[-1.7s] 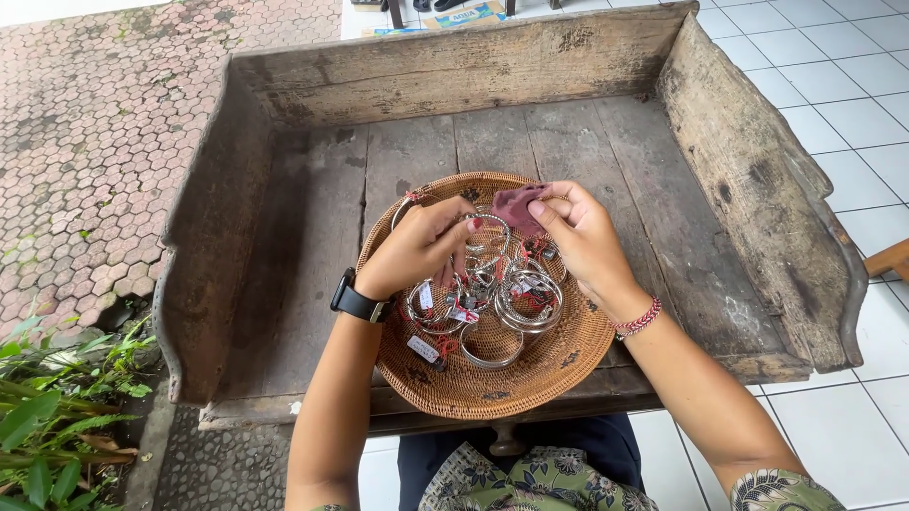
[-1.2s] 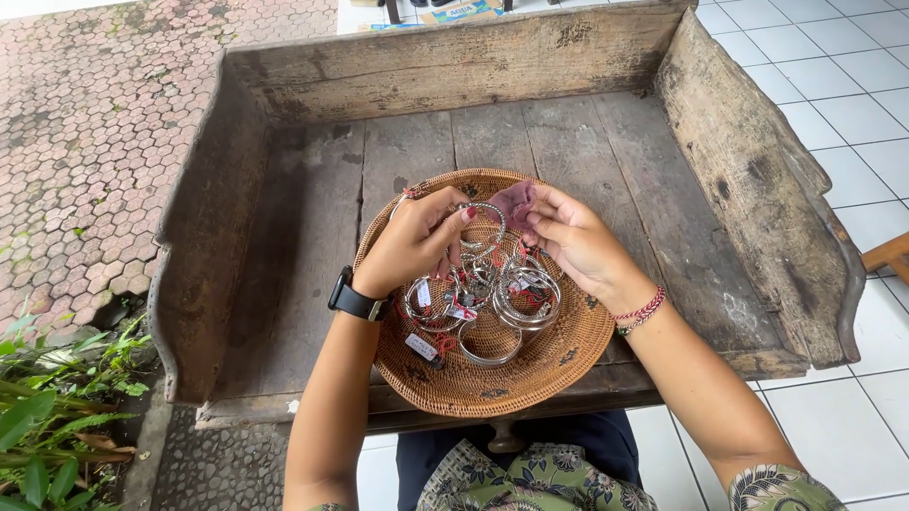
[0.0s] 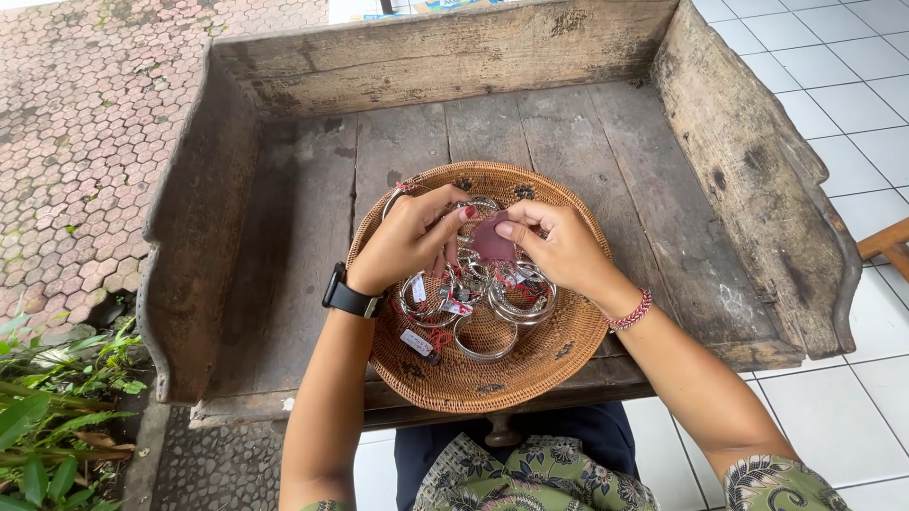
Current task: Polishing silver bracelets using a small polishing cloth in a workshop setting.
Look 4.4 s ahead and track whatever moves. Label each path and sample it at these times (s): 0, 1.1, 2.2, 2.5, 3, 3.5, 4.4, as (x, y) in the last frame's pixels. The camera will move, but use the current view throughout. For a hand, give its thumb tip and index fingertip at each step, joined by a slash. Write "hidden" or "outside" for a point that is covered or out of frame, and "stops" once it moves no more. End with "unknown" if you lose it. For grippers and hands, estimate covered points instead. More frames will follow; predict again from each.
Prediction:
maroon polishing cloth: (491, 238) (487, 239) (499, 220) (498, 231) (503, 234) (500, 246) (502, 213)
twisted silver cuff bracelet: (474, 221) (476, 219) (476, 207) (479, 216) (480, 223) (479, 233) (487, 244)
left hand: (465, 216)/(477, 213) (462, 216)/(481, 209) (461, 218)/(474, 202) (468, 227)/(483, 214) (472, 226)/(489, 208) (472, 229)/(488, 211) (467, 237)/(483, 231)
right hand: (497, 225)/(493, 233) (496, 226)/(492, 229) (511, 205)/(510, 205) (499, 221)/(499, 208) (502, 212)/(496, 215) (499, 219)/(493, 226) (516, 200)/(501, 185)

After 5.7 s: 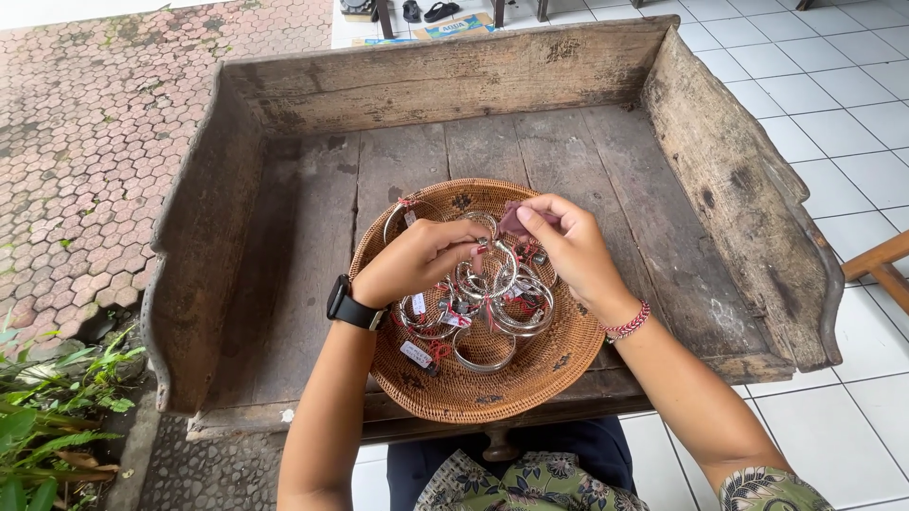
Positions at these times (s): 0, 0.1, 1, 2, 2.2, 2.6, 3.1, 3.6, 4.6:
maroon polishing cloth: (516, 220) (508, 223) (497, 231) (505, 231) (506, 239) (506, 242) (493, 245) (492, 254) (492, 254)
left hand: (479, 249)/(496, 246) (482, 247)/(501, 242) (482, 249)/(493, 241) (482, 253)/(493, 245) (484, 260)/(496, 251) (485, 264)/(494, 258) (473, 246)/(481, 238) stops
right hand: (518, 209)/(510, 209) (512, 216)/(503, 204) (499, 238)/(502, 224) (509, 223)/(507, 216) (507, 227)/(510, 221) (508, 231)/(506, 221) (499, 243)/(496, 246) (494, 247)/(497, 227) (494, 248)/(494, 247)

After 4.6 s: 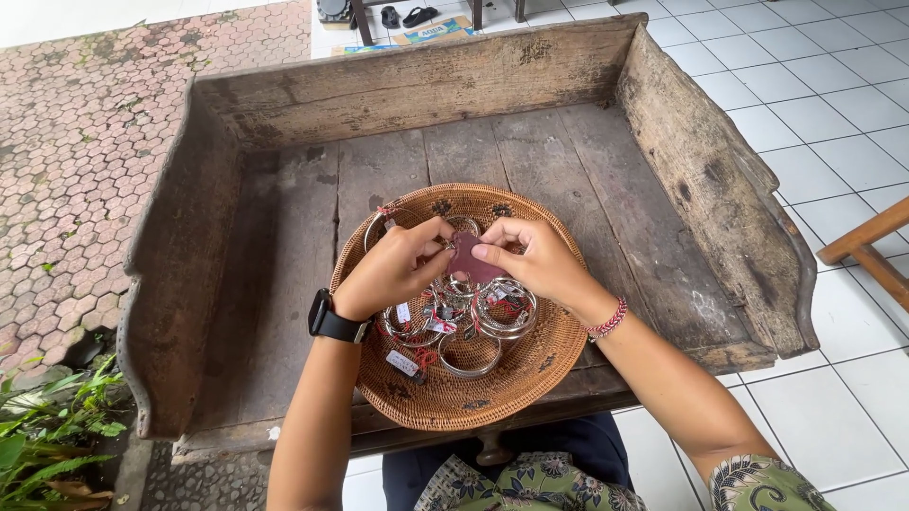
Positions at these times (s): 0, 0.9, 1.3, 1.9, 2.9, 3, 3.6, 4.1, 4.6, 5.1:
twisted silver cuff bracelet: (453, 261) (454, 258) (460, 260) (453, 256) (455, 264) (455, 265) (455, 256) (453, 256) (454, 258) (453, 239)
right hand: (472, 253)/(472, 252) (471, 250)/(474, 243) (484, 232)/(472, 255) (472, 243)/(470, 247) (469, 260)/(476, 254) (469, 259)/(476, 255) (470, 250)/(472, 251) stops

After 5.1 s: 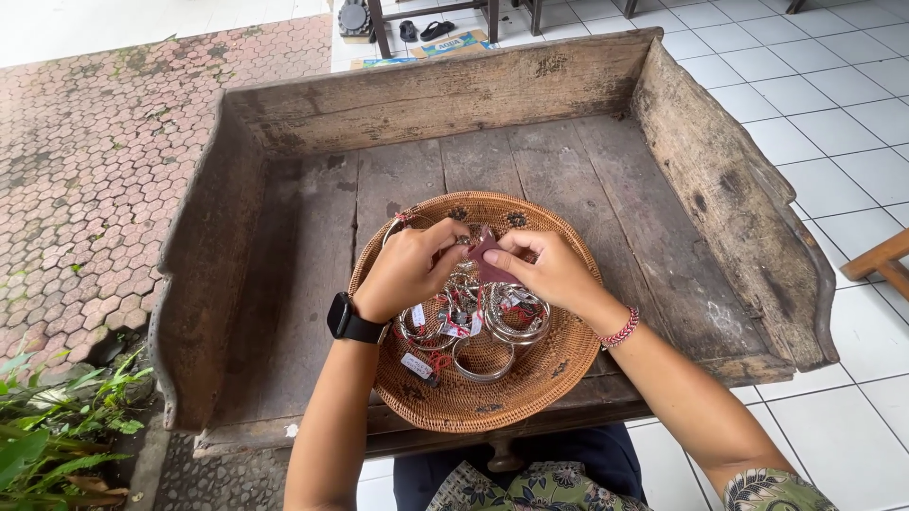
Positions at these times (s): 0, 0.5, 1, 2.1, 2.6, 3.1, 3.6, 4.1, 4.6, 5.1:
maroon polishing cloth: (489, 260) (494, 248) (498, 252) (502, 245) (497, 257) (502, 247) (497, 251) (498, 256) (499, 243) (496, 263)
left hand: (460, 252)/(464, 236) (451, 235)/(457, 220) (459, 247)/(465, 230) (459, 246)/(465, 229) (459, 252)/(467, 235) (459, 246)/(468, 228) (453, 238)/(461, 221) (451, 233)/(458, 217) (457, 246)/(462, 233) (457, 247)/(464, 232)
right hand: (482, 257)/(490, 269) (492, 247)/(497, 256) (494, 251)/(506, 254) (495, 237)/(493, 242) (490, 254)/(500, 252) (496, 234)/(494, 248) (488, 248)/(490, 244) (495, 250)/(484, 250) (494, 240)/(488, 241) (476, 277)/(478, 267)

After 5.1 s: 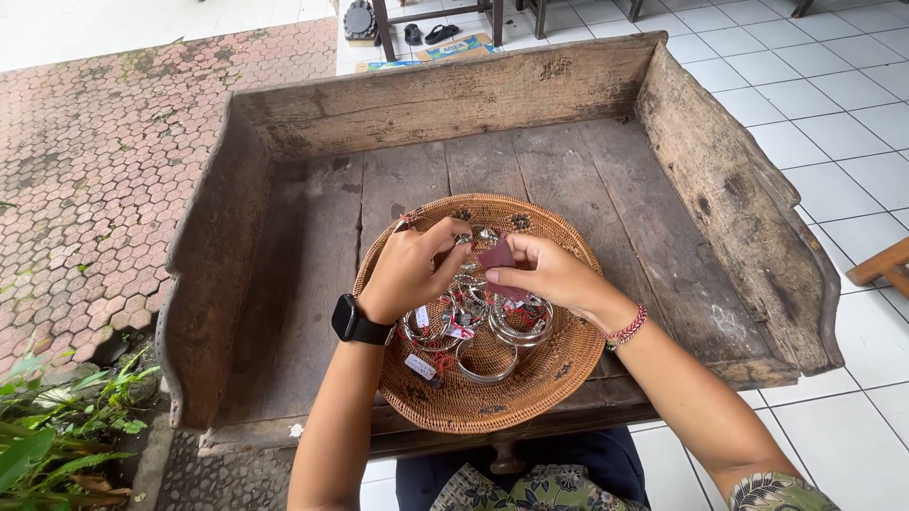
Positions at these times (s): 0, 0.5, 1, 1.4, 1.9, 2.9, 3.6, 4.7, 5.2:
maroon polishing cloth: (500, 265) (516, 245) (503, 251) (496, 253) (487, 263) (483, 278) (486, 267) (491, 268) (497, 253)
left hand: (461, 250)/(468, 235) (459, 247)/(461, 235) (472, 247)/(438, 274) (462, 236)/(436, 270) (467, 239)/(446, 270) (468, 244)/(464, 248) stops
right hand: (480, 280)/(482, 270) (502, 232)/(500, 233) (490, 251)/(494, 252) (488, 251)/(480, 257) (488, 257)/(481, 249) (487, 283)/(488, 275) (489, 259)/(488, 269) (494, 261)/(491, 243) (496, 239)/(506, 223)

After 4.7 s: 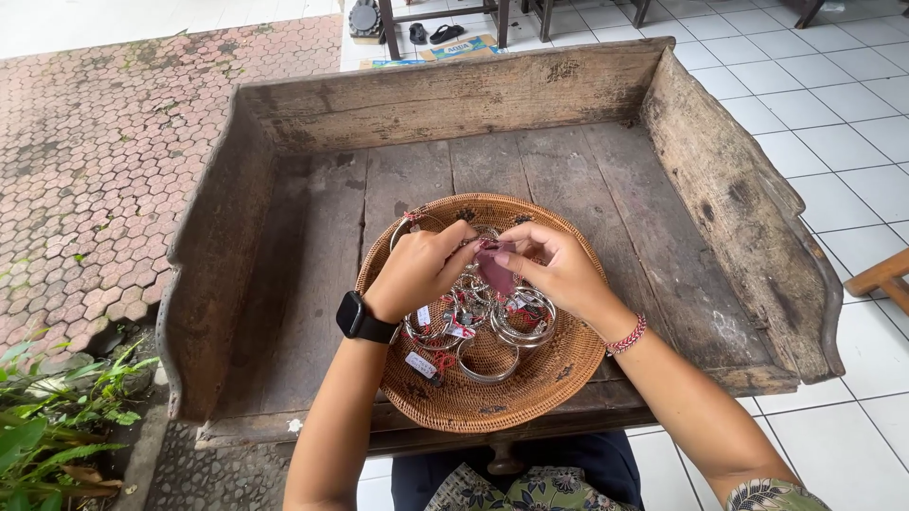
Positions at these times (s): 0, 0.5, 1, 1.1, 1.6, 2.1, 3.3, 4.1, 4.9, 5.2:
maroon polishing cloth: (496, 267) (503, 252) (507, 256) (512, 256) (501, 253) (507, 258) (504, 267) (513, 269) (511, 241) (537, 219)
twisted silver cuff bracelet: (480, 248) (480, 242) (480, 246) (482, 246) (480, 246) (483, 247) (486, 258) (490, 253) (487, 254) (454, 229)
left hand: (474, 246)/(471, 248) (476, 251)/(475, 243) (477, 252)/(479, 247) (478, 251)/(478, 247) (477, 253)/(475, 248) (476, 255)/(476, 251) (480, 265)/(473, 269) (479, 263)/(481, 260) (472, 250)/(474, 243) (440, 220)/(442, 212)
right hand: (499, 260)/(497, 242) (502, 238)/(512, 222) (507, 239)/(519, 238) (509, 239)/(523, 241) (499, 257)/(506, 242) (504, 244)/(498, 251) (497, 261)/(493, 259) (505, 251)/(496, 262) (505, 240)/(509, 236) (543, 209)/(543, 209)

